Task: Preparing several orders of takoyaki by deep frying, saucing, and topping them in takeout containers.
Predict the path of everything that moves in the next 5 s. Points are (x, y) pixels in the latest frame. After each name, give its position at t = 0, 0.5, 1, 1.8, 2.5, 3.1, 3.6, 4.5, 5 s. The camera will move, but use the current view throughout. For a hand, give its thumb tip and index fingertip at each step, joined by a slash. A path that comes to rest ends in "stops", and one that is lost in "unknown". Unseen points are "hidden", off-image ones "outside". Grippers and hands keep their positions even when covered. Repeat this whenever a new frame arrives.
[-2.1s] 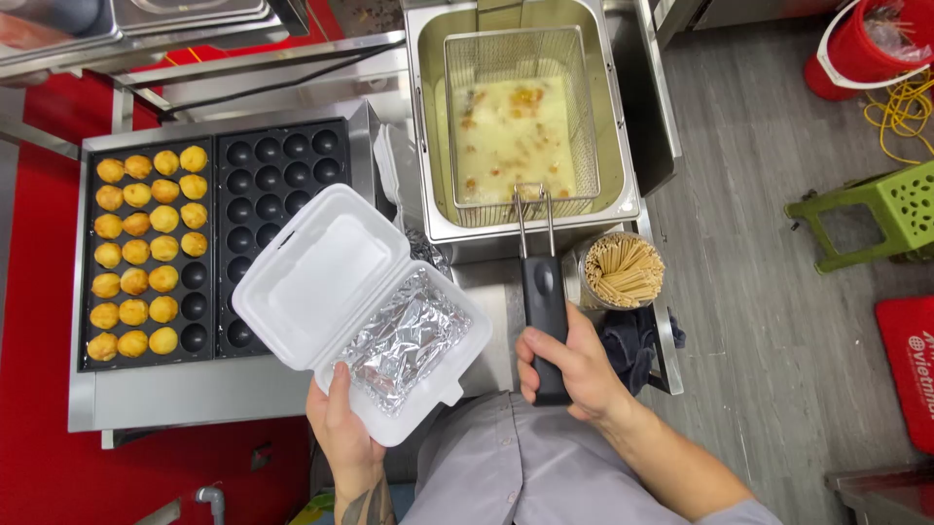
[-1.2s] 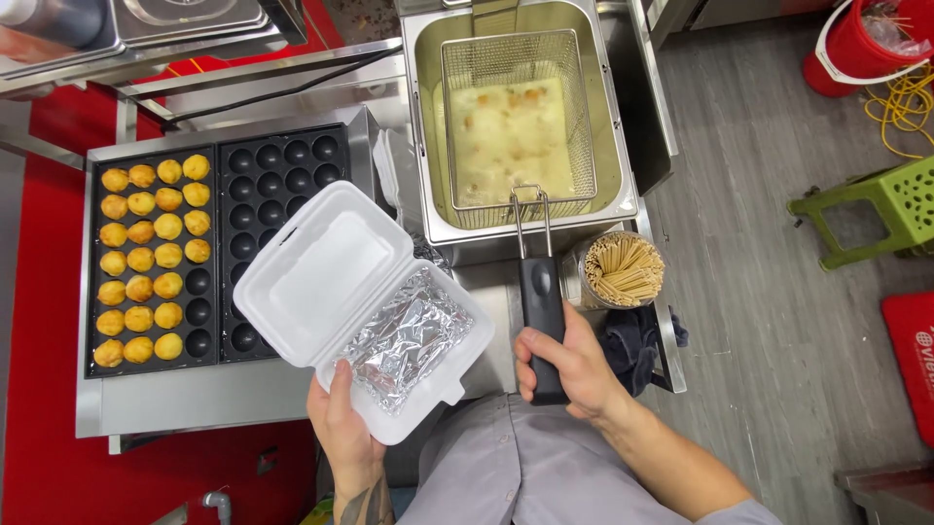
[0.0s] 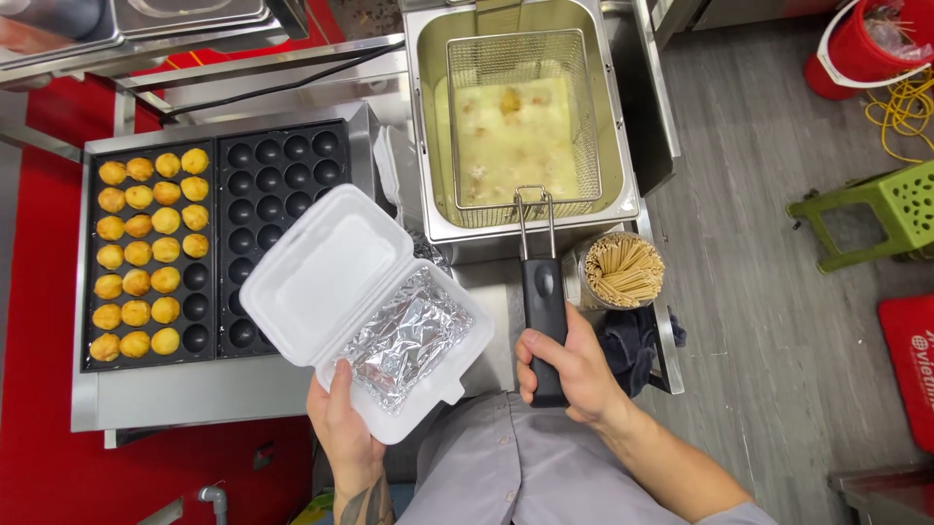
right hand: (528, 334)/(529, 315) (526, 326)/(529, 308) (520, 340)/(523, 319) (528, 338)/(527, 320) (551, 276)/(511, 278) (517, 282)/(517, 282) (512, 288)/(513, 285) (561, 308)/(534, 290) (536, 328)/(534, 317)

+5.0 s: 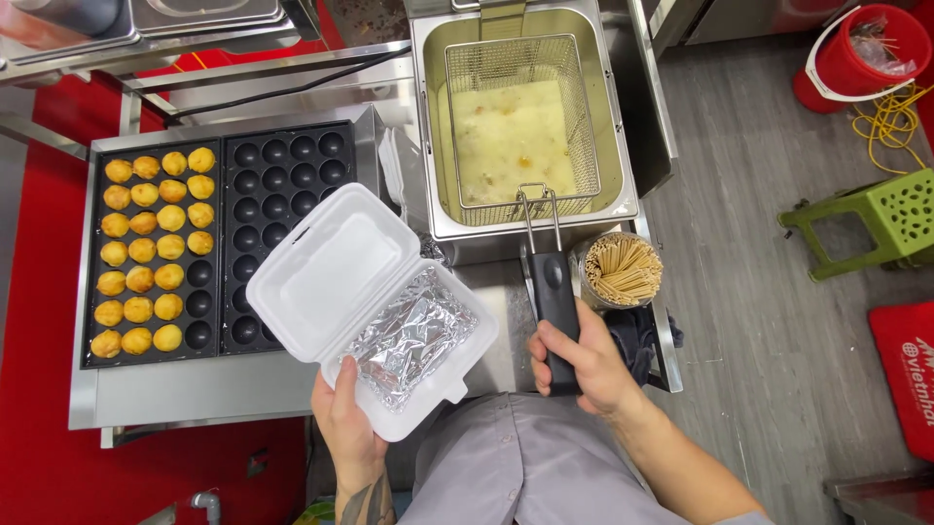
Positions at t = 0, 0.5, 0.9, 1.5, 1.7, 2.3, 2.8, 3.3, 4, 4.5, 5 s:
wire fryer basket with black handle: (521, 133) (524, 126) (527, 131) (527, 125) (525, 129) (526, 135) (526, 132) (524, 133) (520, 130) (529, 116) (531, 114)
right hand: (542, 326)/(540, 315) (558, 307)/(552, 303) (547, 319)/(543, 304) (560, 313)/(549, 298) (546, 322)/(538, 306) (534, 329)/(534, 318) (544, 326)/(541, 308) (553, 316)/(548, 306) (539, 324)/(538, 301) (557, 334)/(548, 294) (550, 335)/(545, 302)

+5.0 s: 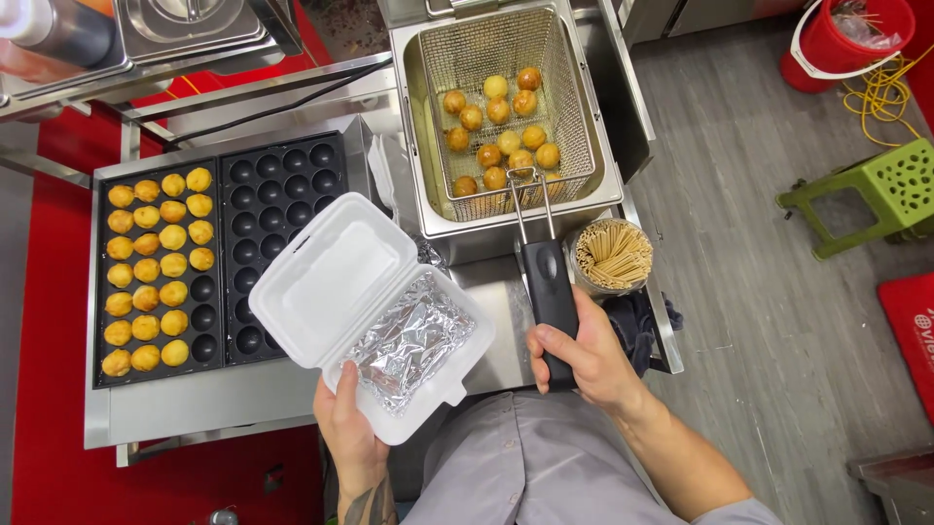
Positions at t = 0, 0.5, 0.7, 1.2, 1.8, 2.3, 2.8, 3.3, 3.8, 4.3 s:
wire fryer basket with black handle: (506, 114) (499, 130) (504, 133) (513, 129) (507, 128) (503, 130) (511, 130) (508, 127) (512, 123) (514, 87)
right hand: (540, 330)/(534, 298) (535, 323)/(532, 296) (528, 334)/(526, 304) (535, 324)/(533, 299) (530, 315)/(532, 297) (538, 320)/(533, 298) (528, 326)/(528, 306) (544, 315)/(542, 297) (548, 319)/(539, 289) (575, 347)/(558, 295)

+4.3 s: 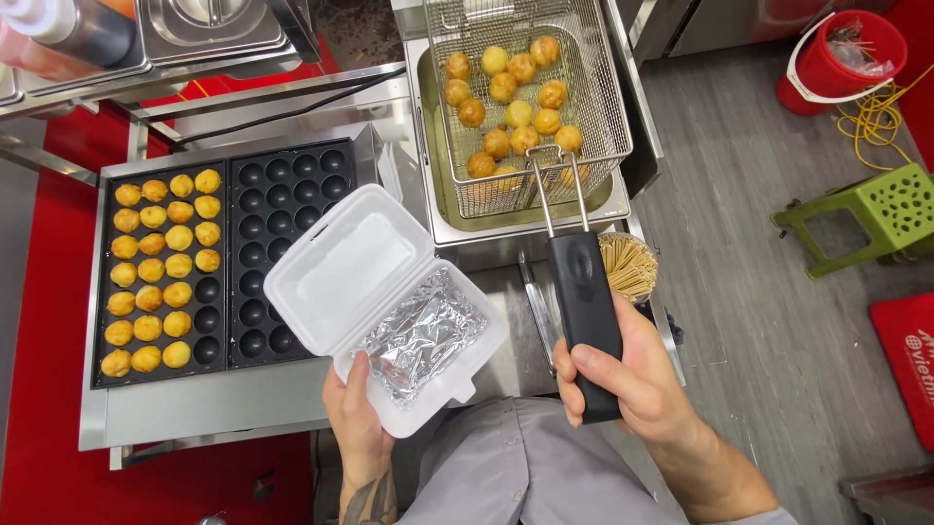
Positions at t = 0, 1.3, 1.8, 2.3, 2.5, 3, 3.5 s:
white foil-lined foam takeout box: (387, 306) (374, 299) (338, 349) (350, 364) (348, 366) (347, 364) (270, 369)
left hand: (360, 354)/(367, 329) (347, 344)/(352, 320) (338, 400)/(331, 375) (354, 415)/(345, 395) (355, 414)/(344, 394) (355, 418)/(345, 399) (279, 422)/(267, 398)
right hand: (580, 351)/(563, 300) (616, 296)/(583, 279) outside outside outside outside (654, 112)/(656, 93)

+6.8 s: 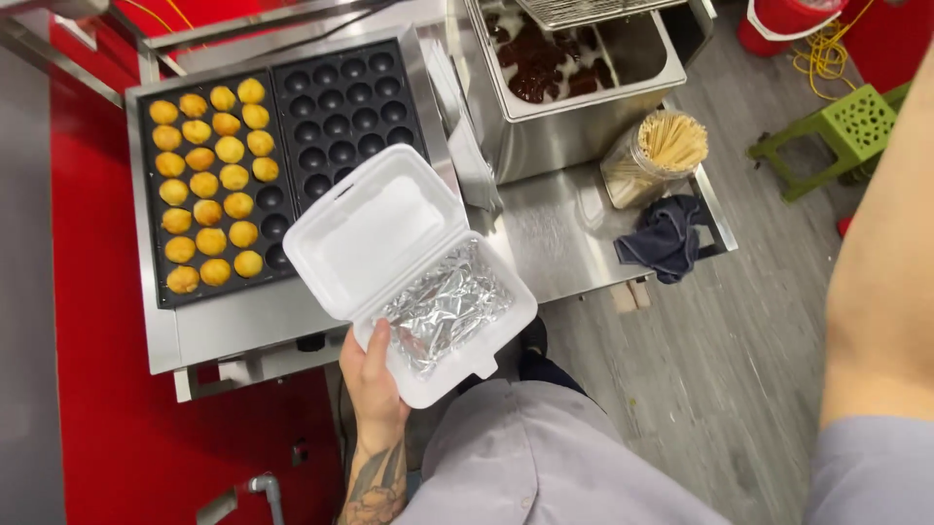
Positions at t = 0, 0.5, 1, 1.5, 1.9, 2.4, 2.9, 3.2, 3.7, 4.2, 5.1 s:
white foil-lined foam takeout box: (410, 274) (415, 267) (418, 260) (449, 235) (462, 151) (492, 108) (497, 75) (493, 97) (491, 83) (487, 98) (484, 88)
golden takoyaki ball: hidden hidden hidden hidden outside outside (519, 75) (482, 166) (486, 155) (475, 171) (471, 165)
golden takoyaki ball: hidden hidden hidden hidden outside outside outside outside outside (492, 152) (483, 144)
pale golden takoyaki ball: hidden hidden hidden hidden outside outside outside outside outside outside (503, 107)
left hand: (382, 317)/(386, 291) (387, 316)/(393, 290) (387, 311)/(394, 285) (417, 279)/(423, 255) (435, 206)/(447, 176) (459, 156)/(468, 133) (459, 129)/(470, 106) (449, 147)/(461, 123) (449, 137)/(462, 115) (442, 146)/(455, 123) (440, 136)/(449, 114)

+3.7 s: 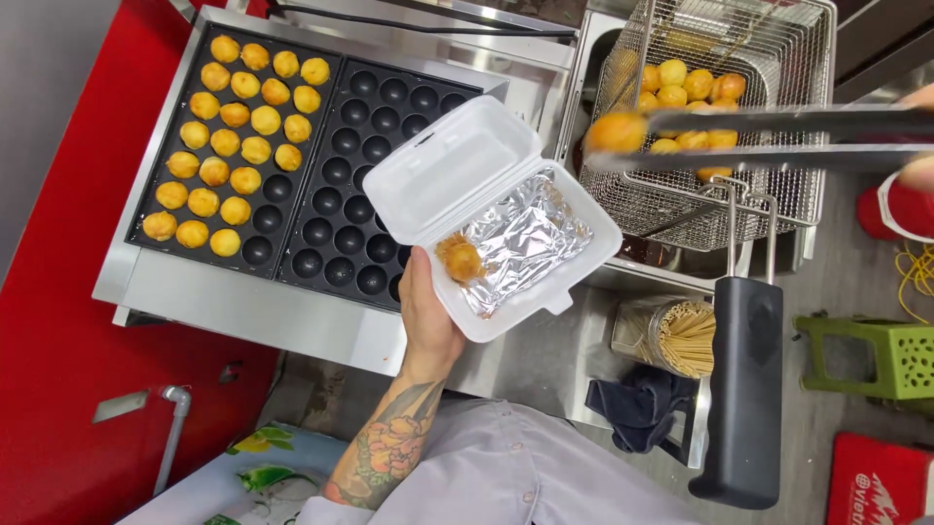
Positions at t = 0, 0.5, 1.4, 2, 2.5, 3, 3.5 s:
white foil-lined foam takeout box: (485, 211) (476, 222) (475, 214) (475, 186) (488, 187) (475, 176) (476, 178)
metal tongs: (766, 139) (817, 103) (776, 93) (676, 194) (725, 108) (650, 204) (706, 89)
golden takoyaki ball: (463, 261) (447, 271) (445, 264) (451, 238) (451, 241) (448, 231) (446, 234)
golden takoyaki ball: (616, 133) (478, 251) (472, 241) (479, 216) (481, 222) (477, 209) (473, 211)
pale golden takoyaki ball: (664, 149) (664, 149) (504, 219) (508, 192) (515, 202) (508, 186) (508, 191)
golden takoyaki ball: (671, 123) (671, 123) (671, 123) (525, 204) (466, 273) (468, 259) (462, 262)
golden takoyaki ball: (645, 105) (645, 105) (645, 105) (645, 105) (637, 105) (509, 212) (495, 243)
left hand: (415, 251)/(446, 225) (405, 256)/(437, 230) (404, 249)/(432, 220) (405, 225)/(436, 198) (408, 220)/(447, 191) (402, 216)/(434, 189) (404, 220)/(434, 192)
right hand: (815, 179)/(802, 146) (859, 159)/(850, 127) (838, 125)/(836, 80) (777, 218)/(764, 159) (786, 135)/(804, 93) (776, 219)/(765, 164) (754, 120)/(767, 83)

